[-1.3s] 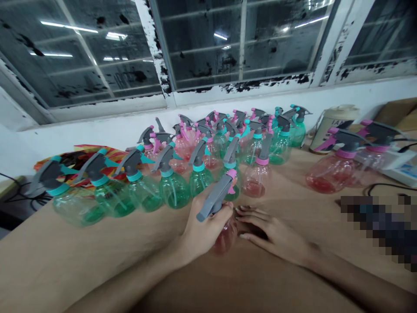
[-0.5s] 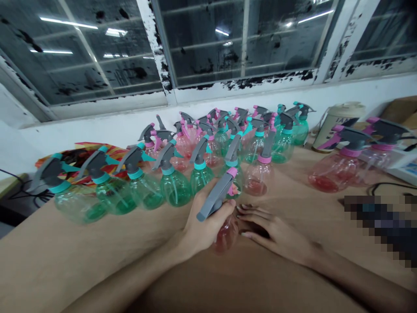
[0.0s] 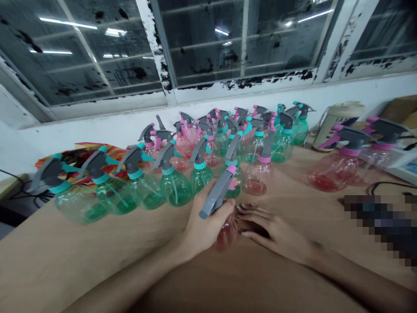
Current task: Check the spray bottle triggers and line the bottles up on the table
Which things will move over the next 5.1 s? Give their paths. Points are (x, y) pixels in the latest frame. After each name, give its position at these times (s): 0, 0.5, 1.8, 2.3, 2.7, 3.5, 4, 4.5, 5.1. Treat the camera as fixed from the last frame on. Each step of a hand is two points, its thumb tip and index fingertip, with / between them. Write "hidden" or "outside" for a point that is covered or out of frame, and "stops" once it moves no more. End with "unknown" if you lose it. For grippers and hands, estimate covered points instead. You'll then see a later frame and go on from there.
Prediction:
left hand: (231, 198)/(236, 188) (233, 199)/(238, 194) (232, 197)/(236, 184) (233, 194)/(237, 192) (234, 193)/(233, 190) (230, 197)/(236, 188) (229, 200)/(235, 184) (236, 198)/(232, 197) (239, 199)/(235, 183)
right hand: (245, 236)/(236, 218) (245, 236)/(236, 218) (245, 236)/(237, 219) (246, 237)/(238, 218) (246, 237)/(237, 219) (246, 236)/(237, 218) (246, 236)/(237, 218) (246, 237)/(236, 219) (244, 255)/(237, 207)

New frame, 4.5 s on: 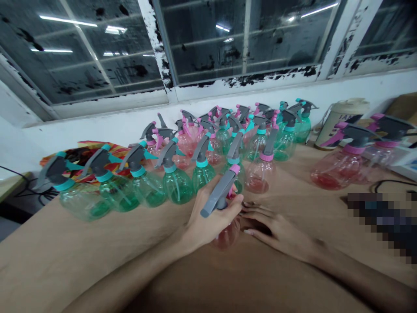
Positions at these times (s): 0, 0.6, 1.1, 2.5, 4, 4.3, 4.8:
pink spray bottle with grey trigger head: (224, 211) (227, 213) (244, 215) (298, 163) (294, 163) stops
pink spray bottle with grey trigger head: (341, 162) (341, 162) (341, 162) (341, 162) hidden (308, 216) (250, 235)
left hand: (239, 196)/(235, 194) (242, 196)/(238, 181) (260, 197)/(250, 176) (247, 227)/(248, 210) (253, 224)/(254, 211) (274, 230)/(263, 196) (273, 241)/(238, 184)
right hand: (248, 234)/(238, 216) (246, 251)/(239, 205) (233, 249)/(240, 200) (293, 175)/(294, 156) unknown

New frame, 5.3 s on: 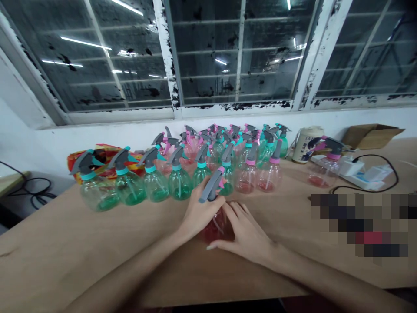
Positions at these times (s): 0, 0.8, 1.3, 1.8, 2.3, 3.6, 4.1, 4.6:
pink spray bottle with grey trigger head: (216, 213) (212, 198) (212, 195) stops
left hand: (219, 196)/(222, 181) (218, 189)/(222, 183) (223, 184)/(222, 183) (220, 185)/(221, 184) stops
right hand: (209, 248)/(216, 206) (228, 223)/(223, 206) stops

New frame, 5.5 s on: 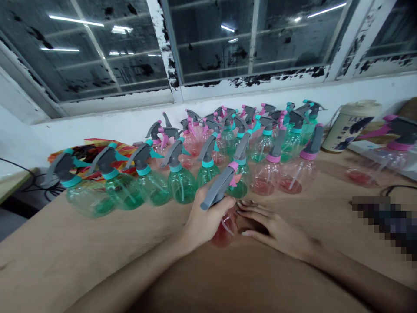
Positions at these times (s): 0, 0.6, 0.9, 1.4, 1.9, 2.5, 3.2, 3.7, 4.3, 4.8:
pink spray bottle with grey trigger head: (222, 212) (221, 212) (220, 212) (222, 210) (222, 209) (221, 210) (222, 210) (245, 216) (345, 217) (350, 173)
left hand: (232, 199)/(231, 200) (230, 198)/(236, 188) (231, 197)/(233, 194) (231, 193)/(233, 182) (232, 191)/(233, 181) (231, 195)/(233, 190) (236, 192)/(233, 175) (263, 201)/(248, 180) (305, 244)/(286, 199) (259, 228)/(254, 201)
right hand: (245, 235)/(237, 211) (246, 235)/(237, 212) (246, 236)/(237, 212) (246, 236)/(237, 211) (246, 236)/(236, 212) (246, 236)/(237, 212) (246, 244)/(239, 205) (234, 251)/(241, 204) (337, 235)/(333, 199) (348, 182)/(347, 167)

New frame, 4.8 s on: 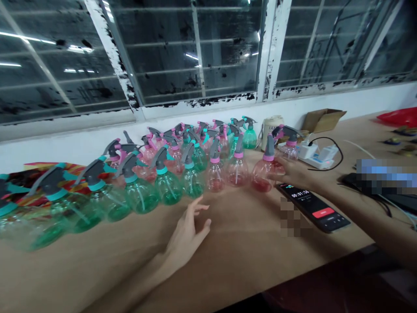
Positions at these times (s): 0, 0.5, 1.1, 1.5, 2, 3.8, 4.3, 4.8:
pink spray bottle with grey trigger head: (289, 149) (289, 149) (285, 151) (285, 153) (291, 168) (171, 228) (184, 214) hidden
black smartphone: (311, 205) (311, 205) (311, 205) (311, 205) (311, 205) (311, 205) (318, 203) (325, 200)
left hand: (206, 221)/(202, 200) (209, 218)/(209, 199) (204, 211)/(203, 196) (208, 203)/(206, 190) (210, 202)/(208, 189) (176, 211)/(184, 194) (192, 198)/(194, 194) unknown
right hand: (267, 174)/(268, 164) (262, 169)/(263, 157) (282, 143)/(289, 142) (285, 143)/(288, 144) (278, 156)/(288, 152) (204, 244)/(200, 212) unknown

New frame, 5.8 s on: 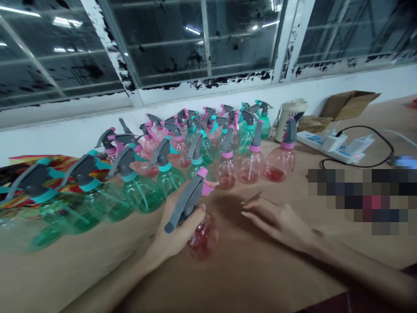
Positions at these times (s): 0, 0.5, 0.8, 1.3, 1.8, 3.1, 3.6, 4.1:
right hand: (249, 215)/(244, 211) (217, 214)/(215, 215) (217, 217)/(213, 216) (217, 219)/(210, 211) stops

